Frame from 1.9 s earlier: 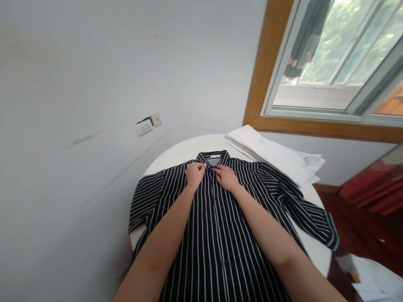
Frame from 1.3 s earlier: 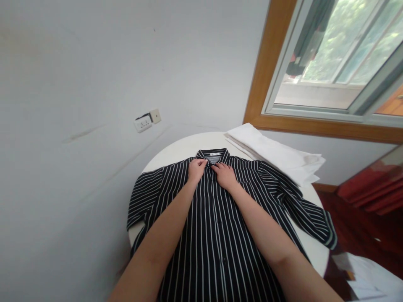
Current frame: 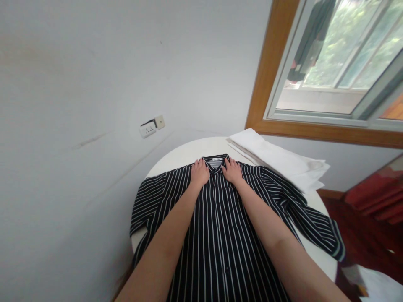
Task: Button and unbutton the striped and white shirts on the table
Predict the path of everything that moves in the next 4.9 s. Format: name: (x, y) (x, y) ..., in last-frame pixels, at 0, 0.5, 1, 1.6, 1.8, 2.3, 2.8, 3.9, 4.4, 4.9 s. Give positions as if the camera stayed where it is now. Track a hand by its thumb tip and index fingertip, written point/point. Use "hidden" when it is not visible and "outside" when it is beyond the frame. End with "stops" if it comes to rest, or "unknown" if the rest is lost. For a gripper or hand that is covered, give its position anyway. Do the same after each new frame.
left hand: (207, 167)/(205, 159) (205, 166)/(206, 159) (211, 183)/(209, 174) (211, 183)/(214, 177) (210, 183)/(212, 174) (211, 184)/(215, 177) (161, 174)/(162, 168) (126, 209)/(131, 213) (139, 180)/(136, 182) (201, 181)/(199, 174)
right hand: (223, 166)/(226, 159) (225, 164)/(225, 159) (221, 185)/(222, 176) (220, 183)/(218, 177) (219, 183)/(216, 176) (219, 183)/(216, 179) (208, 193)/(210, 182) unknown

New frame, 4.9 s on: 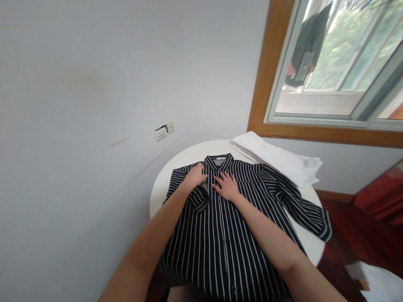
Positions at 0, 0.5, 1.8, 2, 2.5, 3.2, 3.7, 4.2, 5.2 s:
black shirt with white stripes: (224, 220) (223, 218) (224, 218) (224, 219) (225, 219) (220, 219) (220, 218) (219, 217) (215, 220)
left hand: (206, 175)/(205, 170) (181, 168)/(183, 165) (175, 175)/(176, 173) (177, 175)/(174, 175) (178, 175)/(176, 177) (180, 171)/(175, 172) (200, 175)/(197, 170) (205, 176)/(202, 169) (221, 181)/(222, 174)
right hand: (214, 185)/(214, 177) (214, 181)/(217, 186) (226, 178)/(227, 177) (227, 177)/(227, 175) (219, 181)/(218, 179) (203, 186)/(205, 178) (211, 183)/(213, 173) unknown

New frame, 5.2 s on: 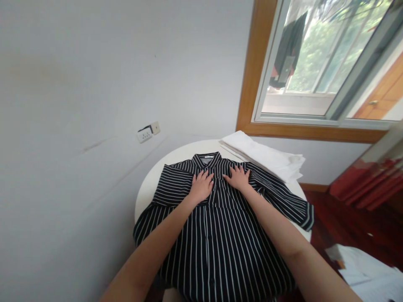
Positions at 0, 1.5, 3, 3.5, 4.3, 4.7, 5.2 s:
right hand: (224, 174)/(231, 168) (250, 165)/(251, 164) (222, 173)/(223, 173) (244, 179)/(248, 179) (231, 175)/(234, 178) (208, 177)/(212, 177) (236, 176)/(234, 173)

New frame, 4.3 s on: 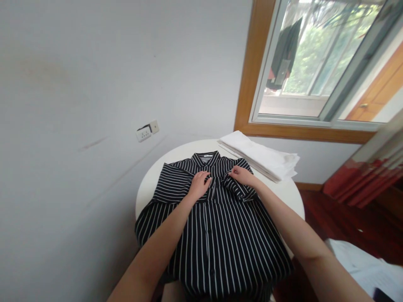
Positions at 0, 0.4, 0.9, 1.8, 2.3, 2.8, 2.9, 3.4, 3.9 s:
left hand: (211, 178)/(211, 174) (202, 171)/(203, 176) (201, 181)/(201, 175) (216, 193)/(215, 180) (221, 192)/(219, 178) (208, 179)/(208, 171) (193, 169)/(194, 164) (168, 169)/(164, 165) (181, 163)/(180, 159)
right hand: (229, 173)/(232, 176) (208, 174)/(211, 175) (234, 174)/(233, 171) (227, 170)/(232, 165) (229, 168)/(232, 162) (230, 177)/(233, 171) unknown

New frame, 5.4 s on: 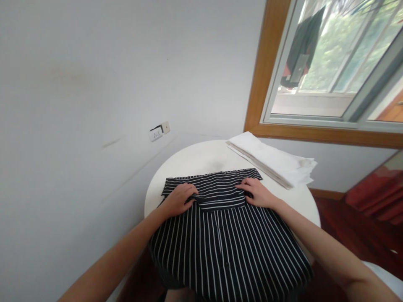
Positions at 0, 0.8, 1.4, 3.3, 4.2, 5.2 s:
black shirt with white stripes: (219, 228) (219, 239) (222, 235) (217, 222) (220, 222) (220, 225)
left hand: (192, 200)/(198, 195) (190, 227)/(196, 223) (170, 178)/(165, 190) (175, 181)/(172, 174) (195, 184)/(200, 183) (194, 201)/(193, 200)
right hand: (248, 196)/(235, 187) (253, 226)/(237, 219) (261, 168)/(261, 174) (247, 173)/(244, 163) (240, 179)/(233, 176) (245, 195)/(235, 194)

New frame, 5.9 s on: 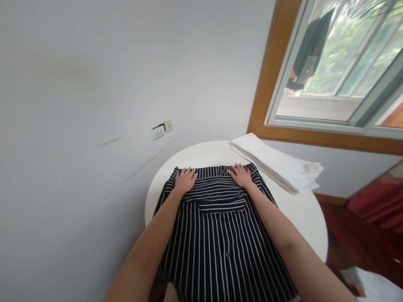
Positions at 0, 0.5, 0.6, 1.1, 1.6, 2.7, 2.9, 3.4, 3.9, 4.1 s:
black shirt with white stripes: (222, 226) (222, 226) (222, 226) (223, 228) (221, 225) (217, 214) stops
left hand: (196, 175)/(195, 170) (194, 174)/(192, 169) (191, 174)/(190, 168) (191, 174)/(189, 168) (211, 191)/(207, 180) (212, 195)/(215, 187) (214, 220)/(219, 206) (199, 289)/(206, 255) (172, 260)/(192, 245) (162, 249)/(177, 239)
right hand: (229, 172)/(231, 166) (241, 169)/(243, 166) (241, 169)/(243, 166) (238, 175)/(235, 171) unknown

